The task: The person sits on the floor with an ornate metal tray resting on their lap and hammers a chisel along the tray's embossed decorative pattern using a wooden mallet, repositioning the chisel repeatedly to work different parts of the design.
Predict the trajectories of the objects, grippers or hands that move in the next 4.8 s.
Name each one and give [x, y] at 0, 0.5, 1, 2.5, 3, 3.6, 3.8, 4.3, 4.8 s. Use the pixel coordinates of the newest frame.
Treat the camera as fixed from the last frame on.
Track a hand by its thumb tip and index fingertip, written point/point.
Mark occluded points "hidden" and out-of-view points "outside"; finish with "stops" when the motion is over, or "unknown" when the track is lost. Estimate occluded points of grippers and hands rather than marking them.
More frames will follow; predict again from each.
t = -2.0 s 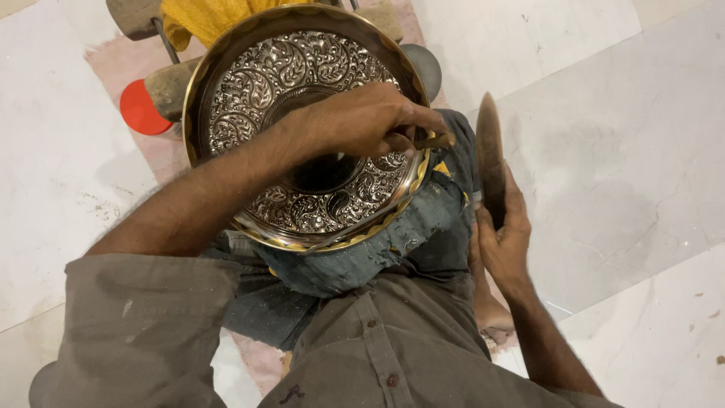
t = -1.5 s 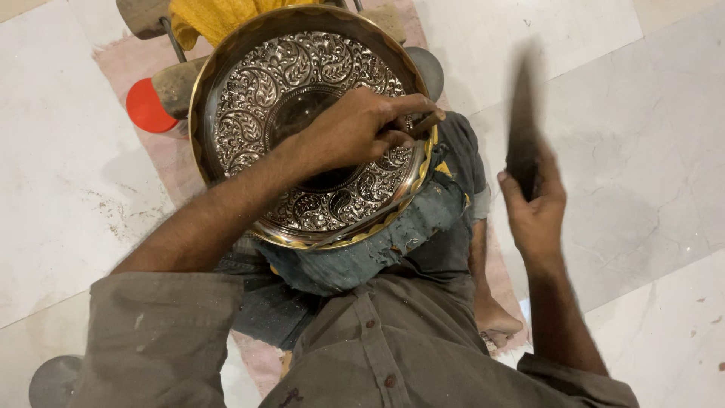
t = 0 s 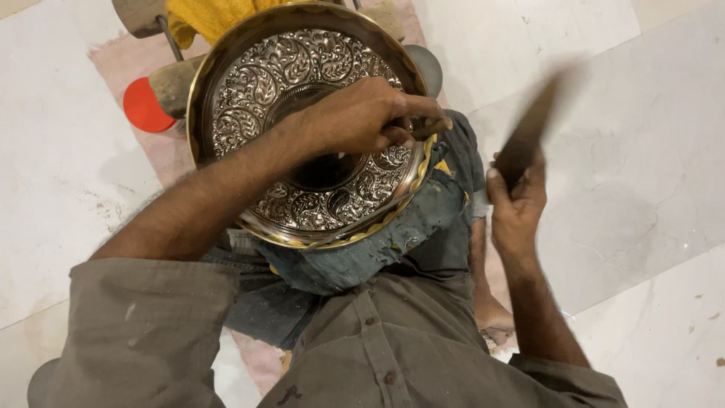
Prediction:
wooden mallet stick: [530, 134] [547, 137] [554, 146] [482, 145] [484, 125] [509, 92] [478, 103] [506, 104] [528, 102]
small metal chisel: [429, 129] [429, 133] [431, 135] [420, 128] [401, 121] [405, 118] [406, 119] [412, 120] [415, 122]
left hand: [416, 141]/[448, 116] [411, 146]/[448, 120] [410, 145]/[448, 121] [405, 136]/[435, 107] [395, 141]/[410, 101] [401, 138]/[413, 98] [402, 139]/[417, 98] [405, 140]/[425, 106] [404, 139]/[427, 105]
right hand: [487, 169]/[524, 126] [489, 177]/[517, 142] [491, 182]/[524, 147] [492, 194]/[505, 148] [501, 177]/[503, 127] [498, 138]/[510, 83] [500, 139]/[512, 84] [509, 144]/[521, 93] [503, 149]/[519, 103]

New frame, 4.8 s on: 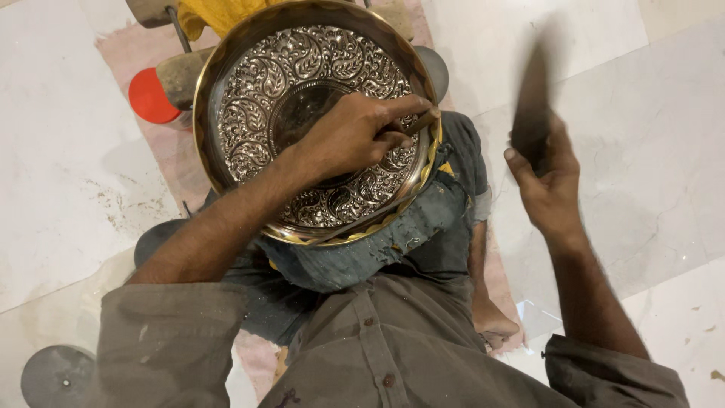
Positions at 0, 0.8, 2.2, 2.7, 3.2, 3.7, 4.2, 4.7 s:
wooden mallet stick: [532, 108] [484, 131] [495, 122] [484, 131] [503, 91] [484, 107] [487, 124] [492, 123]
small metal chisel: [419, 124] [420, 130] [374, 133] [405, 142] [402, 135] [408, 137] [411, 142] [415, 141]
left hand: [407, 140]/[432, 107] [405, 141]/[432, 113] [375, 155]/[374, 111] [402, 157]/[412, 119] [399, 154]/[405, 115] [406, 155]/[415, 121] [405, 157]/[417, 121] [412, 159]/[425, 125]
right hand: [506, 154]/[524, 108] [503, 163]/[521, 119] [483, 177]/[506, 133] [491, 179]/[511, 129] [504, 140]/[506, 84] [516, 140]/[506, 90] [519, 146]/[515, 98] [518, 154]/[523, 102]

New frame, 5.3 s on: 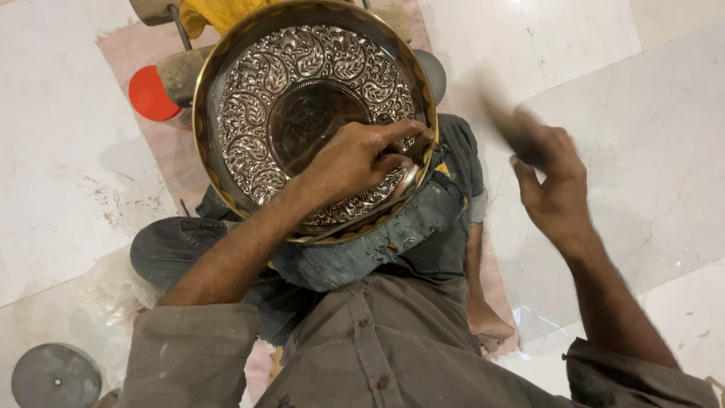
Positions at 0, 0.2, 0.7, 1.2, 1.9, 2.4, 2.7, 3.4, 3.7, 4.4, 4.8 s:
wooden mallet stick: [510, 125] [524, 115] [490, 144] [472, 151] [494, 155] [518, 152] [541, 142] [482, 157] [467, 164] [472, 168] [504, 161]
small metal chisel: [418, 146] [417, 146] [414, 149] [416, 153] [418, 151] [420, 153] [422, 153] [419, 152] [398, 122] [417, 153] [418, 154]
left hand: [409, 166]/[426, 133] [409, 166]/[426, 132] [407, 165]/[423, 132] [405, 170]/[428, 138] [407, 169]/[429, 139] [405, 167]/[432, 137] [403, 164]/[434, 137] [408, 164]/[433, 134] [396, 147]/[412, 108] [398, 166]/[430, 138] [402, 167]/[429, 141]
right hand: [512, 162]/[519, 113] [509, 163]/[522, 115] [514, 169]/[512, 126] [495, 188]/[494, 141] [499, 186]/[514, 144] [496, 185]/[514, 147] [498, 186]/[526, 148] [503, 191]/[510, 151] [484, 198]/[491, 154] [488, 206]/[498, 161] [480, 197]/[503, 155]

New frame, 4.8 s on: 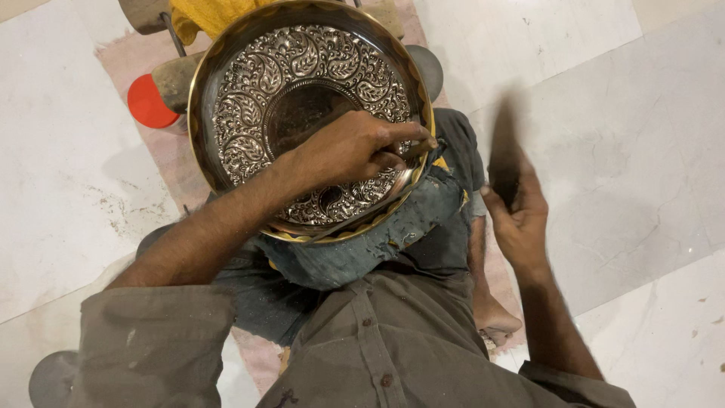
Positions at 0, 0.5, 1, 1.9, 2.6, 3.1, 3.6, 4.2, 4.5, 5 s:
wooden mallet stick: [505, 153] [522, 145] [530, 144] [527, 160] [517, 184] [470, 183] [466, 160] [464, 143] [493, 148] [525, 136]
left hand: [402, 164]/[429, 136] [402, 164]/[430, 138] [403, 164]/[432, 141] [405, 163]/[439, 147] [403, 162]/[442, 153] [404, 156]/[430, 129] [392, 161]/[416, 130] [391, 160]/[416, 129] [396, 162]/[421, 134] [394, 159]/[424, 136]
right hand: [483, 191]/[505, 147] [484, 192]/[505, 150] [484, 193]/[507, 153] [486, 200]/[510, 163] [494, 204]/[519, 172] [478, 219]/[490, 178] [487, 199]/[494, 155] [479, 181]/[495, 136] [479, 182]/[500, 137] [480, 187]/[504, 145]

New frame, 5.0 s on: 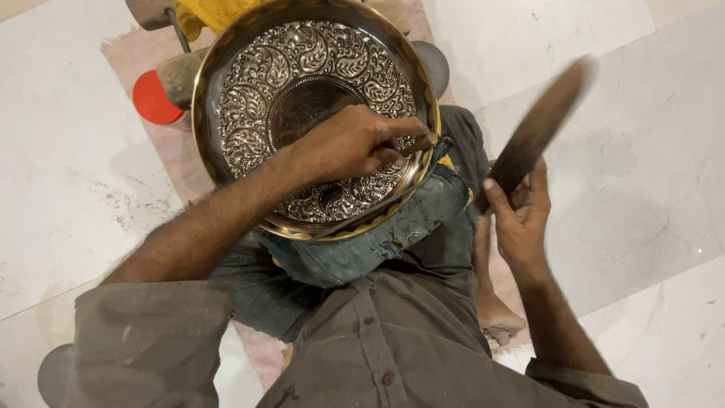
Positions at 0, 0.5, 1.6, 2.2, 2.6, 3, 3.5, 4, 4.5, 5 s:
wooden mallet stick: [532, 134] [527, 139] [511, 172] [467, 168] [472, 176] [508, 180] [477, 180] [492, 183] [520, 186] [482, 188]
small metal chisel: [418, 145] [420, 148] [424, 155] [420, 153] [421, 159] [424, 161] stops
left hand: [399, 156]/[430, 134] [396, 154]/[434, 137] [403, 169]/[439, 146] [400, 168]/[432, 146] [403, 171]/[434, 149] [399, 163]/[437, 152] [405, 168]/[433, 156] [405, 171]/[440, 154] stops
right hand: [486, 185]/[510, 143] [484, 188]/[510, 149] [481, 195]/[509, 157] [481, 212]/[491, 166] [481, 207]/[501, 168] [484, 204]/[510, 167] [485, 207]/[504, 170] [490, 209]/[515, 171] [491, 212]/[518, 177] [491, 217]/[508, 182]

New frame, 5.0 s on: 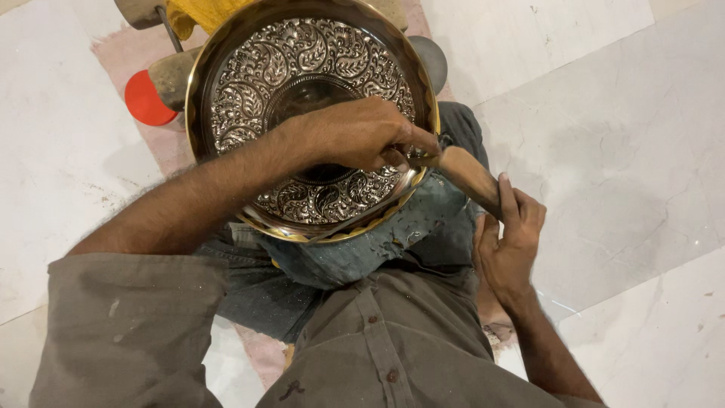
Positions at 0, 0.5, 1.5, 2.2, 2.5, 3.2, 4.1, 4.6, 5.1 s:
wooden mallet stick: [480, 184] [471, 152] [443, 83] [433, 83] [434, 61] [441, 67] [444, 90] [455, 99] [456, 69]
small metal chisel: [424, 162] [363, 112] [369, 124] [372, 124] [376, 122] [380, 122] [382, 124] [371, 119] [368, 117]
left hand: [403, 169]/[437, 153] [372, 132]/[370, 95] [379, 137]/[363, 99] [375, 140]/[366, 97] [377, 142]/[372, 101] [381, 142]/[375, 98] [382, 147]/[383, 103] [377, 137]/[369, 95] [375, 135]/[365, 98]
right hand: [490, 213]/[507, 178] [482, 193]/[494, 148] [482, 97]/[440, 58] [466, 104]/[436, 58] [465, 107]/[436, 59] [461, 117]/[438, 69] [470, 122]/[462, 68] [485, 124]/[467, 76] [485, 86]/[453, 49]

